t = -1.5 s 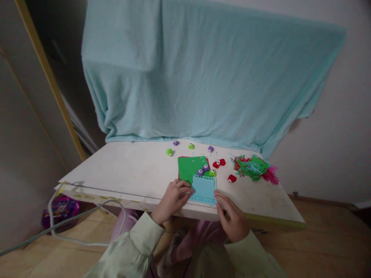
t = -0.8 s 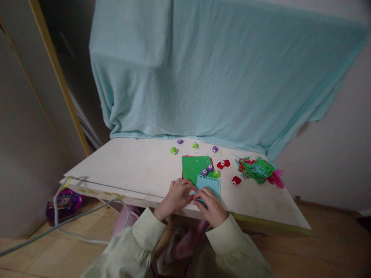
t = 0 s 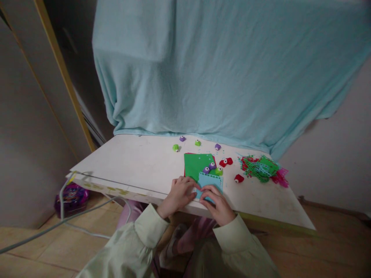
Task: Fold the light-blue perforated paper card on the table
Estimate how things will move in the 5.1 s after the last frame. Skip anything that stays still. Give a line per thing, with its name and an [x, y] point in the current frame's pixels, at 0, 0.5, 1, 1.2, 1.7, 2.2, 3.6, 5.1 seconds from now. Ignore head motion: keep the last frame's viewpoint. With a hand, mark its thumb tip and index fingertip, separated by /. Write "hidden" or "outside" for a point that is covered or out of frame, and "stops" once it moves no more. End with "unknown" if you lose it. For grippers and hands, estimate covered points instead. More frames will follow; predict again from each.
left hand: [195, 194]/[200, 190] [197, 195]/[200, 190] [196, 196]/[200, 190] [196, 196]/[200, 190] [196, 195]/[200, 190] [197, 195]/[201, 190] [196, 196]/[201, 190] [209, 204]/[222, 195]
right hand: [204, 200]/[202, 201] [203, 198]/[200, 196] [209, 201]/[207, 203] [213, 202]/[206, 197] [211, 201]/[207, 202] [220, 203]/[216, 205] [269, 183]/[271, 172] [221, 203]/[219, 207]

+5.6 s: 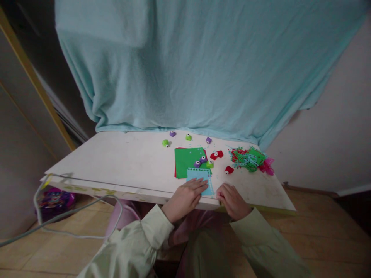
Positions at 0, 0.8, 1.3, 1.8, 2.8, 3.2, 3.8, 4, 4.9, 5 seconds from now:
light-blue perforated paper card: [199, 181] [193, 186] [183, 183] [187, 183] [204, 189] [201, 188] [200, 180] stops
left hand: [200, 196]/[212, 186] [200, 205]/[207, 195] [185, 196]/[193, 189] [182, 194]/[189, 190] [197, 205]/[203, 198] [193, 206]/[199, 200] [194, 198]/[200, 193] [196, 196]/[198, 193] [196, 188]/[197, 189] [196, 188]/[197, 189]
right hand: [220, 195]/[219, 199] [221, 195]/[220, 177] [219, 209]/[216, 195] [222, 209]/[214, 200] [226, 200]/[221, 188] [208, 206]/[202, 201] [211, 193]/[204, 191] [209, 194]/[206, 190] [208, 189]/[208, 191] [209, 189]/[209, 191]

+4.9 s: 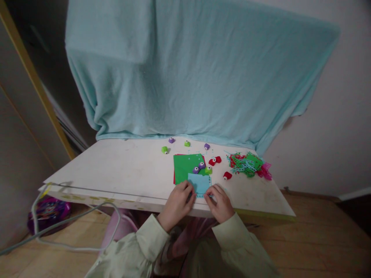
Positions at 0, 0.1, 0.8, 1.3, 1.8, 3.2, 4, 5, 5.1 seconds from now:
left hand: [195, 194]/[196, 195] [195, 194]/[195, 195] [196, 194]/[195, 194] [196, 194]/[196, 194] [188, 196]/[195, 192] [186, 200]/[198, 199] [186, 206]/[199, 198] [200, 213]/[209, 199] [202, 211]/[208, 199]
right hand: [207, 195]/[207, 198] [208, 195]/[207, 198] [207, 194]/[207, 197] [208, 194]/[207, 196] [208, 194]/[208, 196] [207, 194]/[208, 196] [208, 207]/[201, 197] [215, 209]/[210, 198] [215, 209]/[210, 198]

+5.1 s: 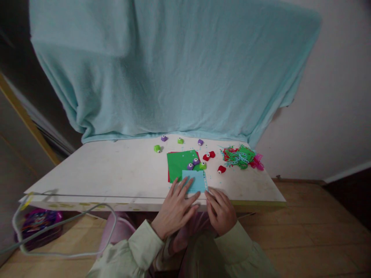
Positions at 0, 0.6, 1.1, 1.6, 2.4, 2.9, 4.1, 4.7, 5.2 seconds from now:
left hand: [197, 206]/[202, 193] [178, 205]/[186, 195] [177, 205]/[185, 195] [177, 206]/[184, 196] [199, 205]/[202, 193] [186, 206]/[192, 195] [179, 193]/[186, 186] [182, 186]/[187, 179] [182, 187]/[186, 182]
right hand: [210, 203]/[205, 192] [210, 202]/[205, 192] [191, 206]/[187, 196] [199, 202]/[193, 196] [212, 201]/[204, 194] [210, 201]/[204, 194] [210, 201]/[204, 195] [190, 194]/[188, 185] [185, 194]/[184, 191]

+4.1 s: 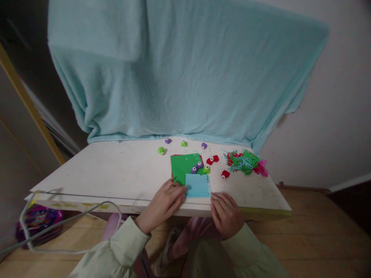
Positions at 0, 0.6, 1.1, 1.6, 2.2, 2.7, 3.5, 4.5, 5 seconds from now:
left hand: [183, 198]/[191, 191] [186, 190]/[191, 183] [186, 191]/[189, 186] [185, 194]/[189, 188] [185, 195]/[188, 188] [186, 195]/[188, 188] [184, 195]/[188, 189] [186, 192]/[189, 188] [187, 194]/[189, 188]
right hand: [214, 207]/[208, 201] [194, 198]/[192, 190] [189, 198]/[188, 195] [188, 198]/[186, 199] [187, 199]/[187, 198] [188, 199]/[185, 199] [189, 200]/[186, 200] [194, 199]/[191, 196] [195, 200]/[193, 201]

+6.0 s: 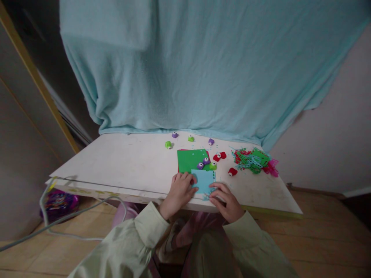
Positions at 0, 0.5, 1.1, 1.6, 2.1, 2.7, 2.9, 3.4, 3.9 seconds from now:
light-blue perforated paper strip: [205, 197] [201, 196] [215, 204] [221, 209] hidden hidden hidden hidden hidden
left hand: [197, 189]/[197, 183] [193, 196]/[209, 187] [190, 197]/[209, 187] [191, 198]/[210, 187] [191, 197]/[209, 187] [190, 198]/[210, 187] [190, 199]/[209, 187] [193, 196]/[210, 187] [193, 196]/[210, 188]
right hand: [213, 198]/[210, 198] [212, 194]/[208, 195] [217, 193]/[211, 192] [228, 197]/[223, 193] [219, 193]/[214, 194] [218, 193]/[214, 194] [221, 194]/[217, 195] [234, 196]/[231, 197] unknown

